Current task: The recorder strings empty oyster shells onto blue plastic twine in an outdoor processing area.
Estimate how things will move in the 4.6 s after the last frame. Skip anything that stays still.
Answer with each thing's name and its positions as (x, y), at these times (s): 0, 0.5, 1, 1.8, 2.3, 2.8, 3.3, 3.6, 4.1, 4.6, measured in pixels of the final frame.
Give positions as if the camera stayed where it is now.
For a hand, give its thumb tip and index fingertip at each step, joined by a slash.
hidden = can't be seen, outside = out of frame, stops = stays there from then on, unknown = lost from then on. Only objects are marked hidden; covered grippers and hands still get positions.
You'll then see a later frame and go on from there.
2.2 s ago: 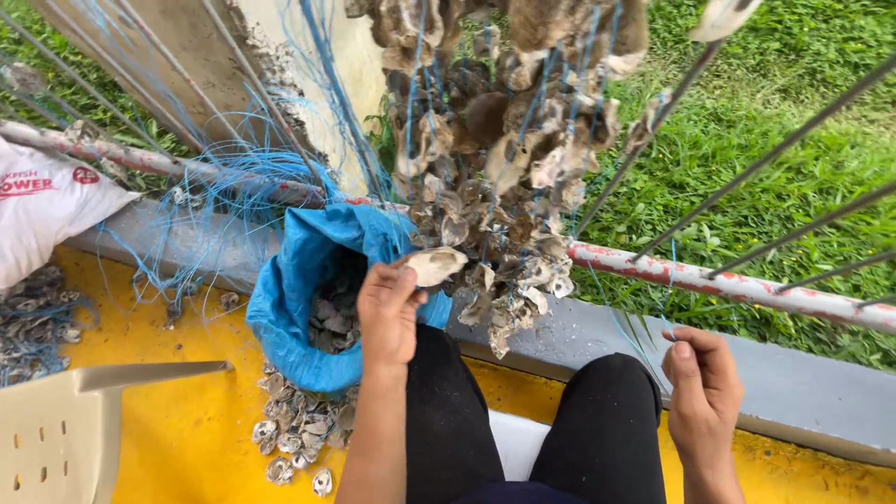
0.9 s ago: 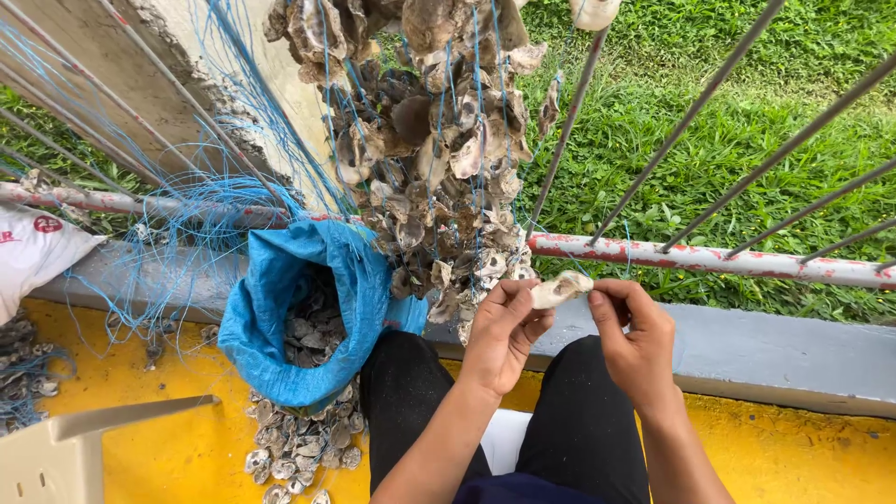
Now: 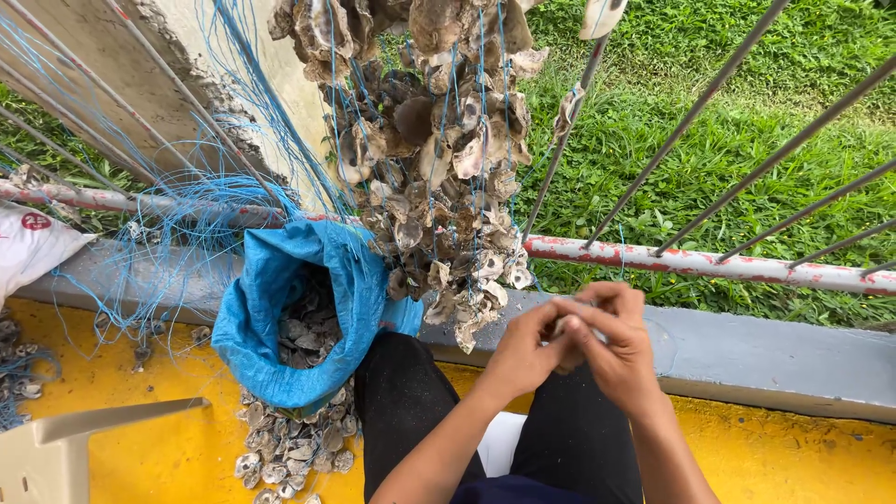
pale oblong oyster shell: (563, 330) (546, 289) (564, 281) (568, 239) (562, 219) (551, 237) (554, 242) (556, 246) (560, 253) (562, 273)
blue twine strand with shells: (564, 126) (566, 159) (585, 167) (576, 174) (572, 165) (563, 169) (587, 168) (608, 161) (599, 178) (586, 177)
left hand: (578, 338)/(578, 323) (555, 287)/(548, 276) (573, 284)/(564, 255) (580, 241)/(564, 213) (576, 218)/(560, 203) (568, 232)/(547, 231) (577, 264)/(578, 251) (574, 255)/(578, 246) (580, 255)/(572, 235) (578, 263)/(569, 247)
right hand: (568, 326)/(557, 305) (783, 363)/(782, 329) (599, 295)/(591, 286) (595, 297)/(592, 290) (592, 299)/(588, 294) (619, 284)/(616, 277) (626, 216)/(613, 199) (618, 231)/(594, 210) (609, 241)/(595, 229) (591, 244)/(582, 239)

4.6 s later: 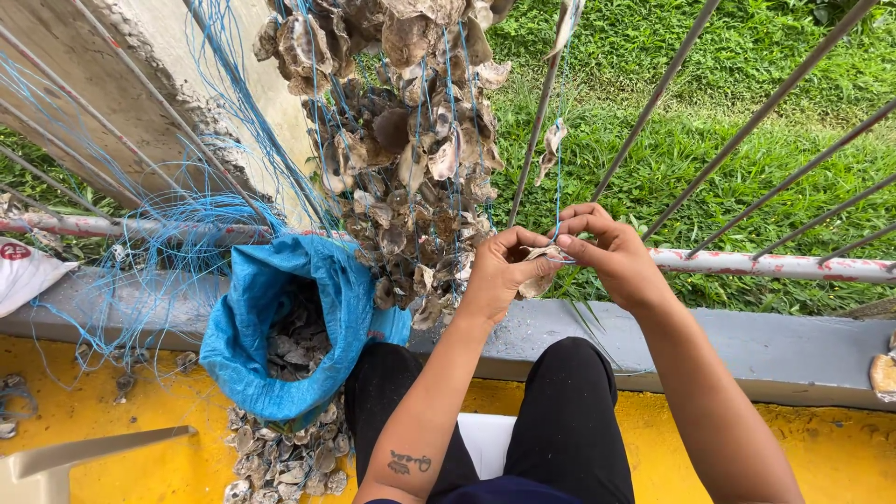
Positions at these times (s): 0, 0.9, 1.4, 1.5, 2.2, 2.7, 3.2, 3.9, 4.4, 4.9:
pale oblong oyster shell: (540, 270) (543, 262) (535, 272) (537, 273) (550, 281) (545, 207) stops
blue twine strand with shells: (559, 182) (563, 194) (558, 210) (556, 204) (558, 207) (556, 197) (529, 174) (559, 176) (569, 191) (574, 196)
left hand: (556, 261)/(547, 247) (560, 264)/(549, 252) (559, 274)/(543, 264) (562, 275)/(544, 268) (562, 283)/(551, 277) (548, 307)/(533, 259) (547, 295)/(545, 297) (525, 315)/(529, 309) (326, 321)/(327, 321) (301, 338)/(287, 333)
right hand: (566, 243)/(558, 239) (554, 308)/(558, 298) (560, 354)/(555, 346) (554, 367)/(548, 357) (545, 399)/(539, 395) (560, 358)/(554, 356) (553, 336)/(559, 325) (631, 321)/(613, 304) (547, 356)/(542, 349) (534, 372)/(531, 363)

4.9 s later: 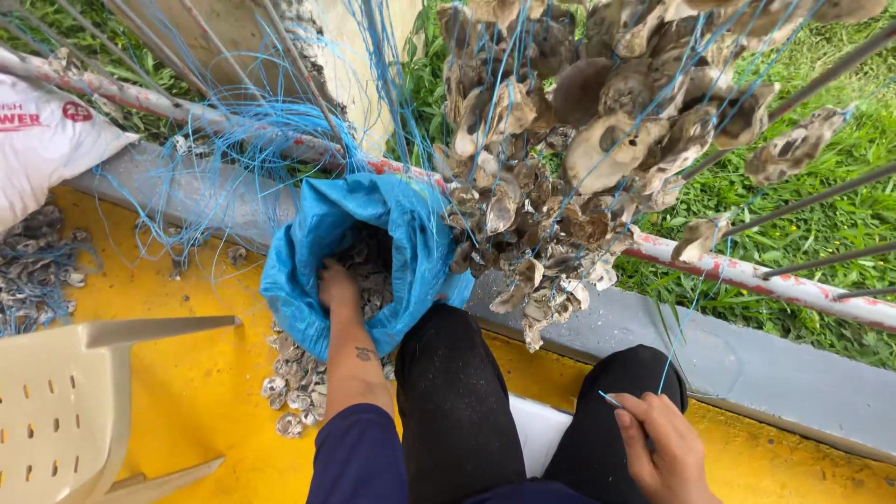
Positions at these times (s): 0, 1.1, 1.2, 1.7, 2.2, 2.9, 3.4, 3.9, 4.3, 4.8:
grey-white oyster shell: hidden (520, 284) (558, 300) (593, 333) (620, 375) (636, 415) (649, 381) (641, 326) (643, 332) (639, 339)
blue twine strand with shells: (742, 203) (770, 177) (781, 173) (753, 168) (767, 160) (777, 173) (690, 199) (728, 159) (727, 164) (732, 194)
left hand: (340, 268)/(326, 261) (493, 289)/(507, 274) (531, 302)/(557, 292) (573, 331)/(607, 342) (588, 359)/(611, 352) (619, 409)/(626, 380) (653, 373)/(646, 349) (650, 316)/(643, 300) (652, 323)/(651, 305) (649, 328)/(641, 316)
right hand: (620, 407)/(619, 396) (670, 400)/(671, 387) (678, 389)/(677, 377) (665, 373)/(665, 364) (666, 382)/(654, 366) (636, 394)/(639, 386) (657, 410)/(669, 408) (668, 426)/(682, 412) (653, 355)/(661, 347) (678, 363)/(683, 359)

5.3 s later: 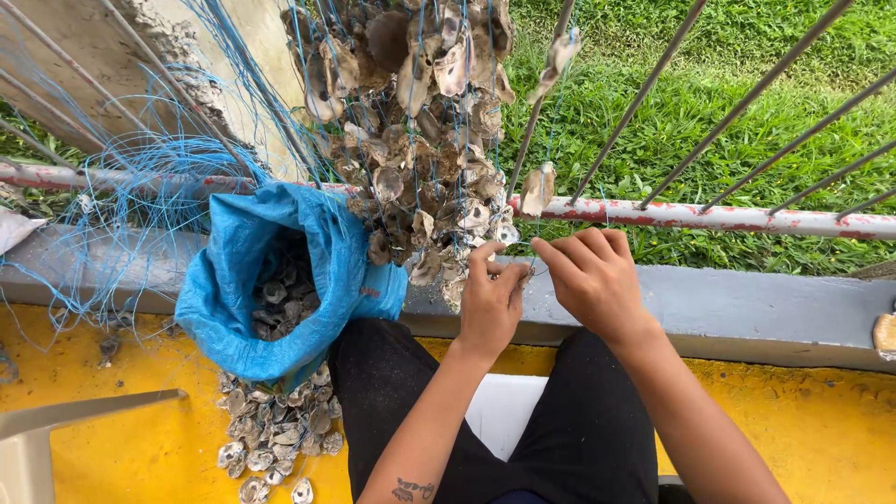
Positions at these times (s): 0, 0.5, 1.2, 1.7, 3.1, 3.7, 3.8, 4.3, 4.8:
grey-white oyster shell: (512, 272) (522, 272) (533, 293) (537, 285) (531, 306) (524, 291) (541, 269) stops
blue twine strand with shells: (550, 143) (559, 136) (565, 138) (576, 146) (555, 164) (548, 147) (546, 139) (549, 140) (581, 145)
left hand: (522, 279)/(526, 268) (532, 270)/(530, 260) (542, 282)/(537, 270) (539, 283)/(539, 275) (538, 296)/(525, 291) (526, 300)/(521, 275) (528, 312)/(540, 294) (550, 303)/(545, 297) (523, 308)/(522, 296)
right hand: (556, 256)/(539, 237) (559, 258)/(543, 244) (554, 267)/(548, 256) (555, 273)/(561, 267) (543, 363)/(539, 359) (543, 361)/(540, 353) (547, 349)/(544, 343) (599, 313)/(576, 299) (534, 309)/(530, 299)

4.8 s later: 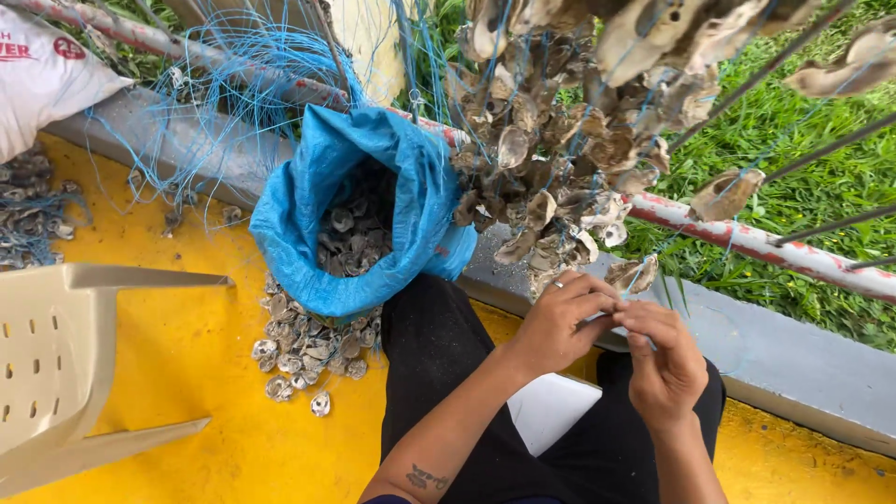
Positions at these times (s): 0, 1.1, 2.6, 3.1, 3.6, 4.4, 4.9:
rough brownish oyster shell: hidden (357, 213) (553, 283) (596, 289) (609, 316) (591, 321) (577, 354)
blue twine strand with shells: (770, 151) (737, 148) (742, 126) (731, 120) (748, 118) (723, 116) (709, 116)
left hand: (614, 321)/(619, 308) (347, 216)/(347, 216) (574, 292)/(563, 284) (602, 330)/(618, 309) (609, 311)/(612, 301) (594, 325)/(586, 318) (638, 298)/(678, 290)
right hand: (630, 328)/(630, 317) (635, 324)/(632, 313) (621, 310)/(629, 305) (626, 307)/(632, 301) (626, 322)/(630, 315) (589, 341)/(605, 322) (590, 349)/(600, 338)

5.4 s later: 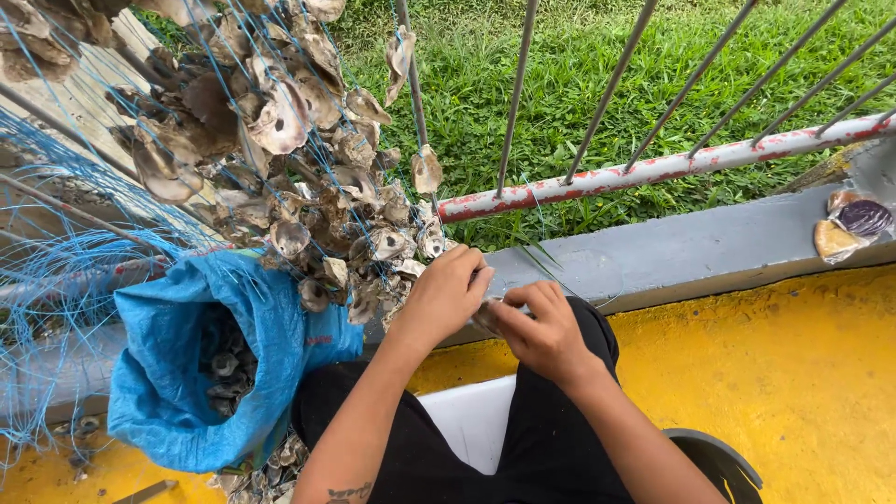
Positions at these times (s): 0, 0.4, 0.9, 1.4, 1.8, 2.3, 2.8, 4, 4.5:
rough brownish oyster shell: (489, 316) (489, 301) (499, 300) (489, 290) (487, 288) (474, 298) (476, 299) (491, 297) (479, 297)
blue twine strand with shells: (417, 126) (436, 133) (425, 133) (436, 129) (424, 127) (433, 132) (431, 133) (413, 150) (413, 118)
left hand: (490, 273)/(478, 274) (488, 277)/(486, 278) (504, 288)/(496, 282) (489, 271)/(487, 277) (488, 274)/(483, 261) (471, 264)/(472, 271) (473, 267)/(475, 278) (468, 292)/(462, 299) (492, 294)/(486, 268)
right hand: (501, 318)/(491, 305) (501, 291)/(499, 281) (505, 276)/(508, 271) (503, 276)/(498, 261) (503, 278)/(500, 268) (488, 289)/(493, 281) (491, 284)/(490, 275) (505, 289)/(511, 281) (505, 297)/(506, 285)

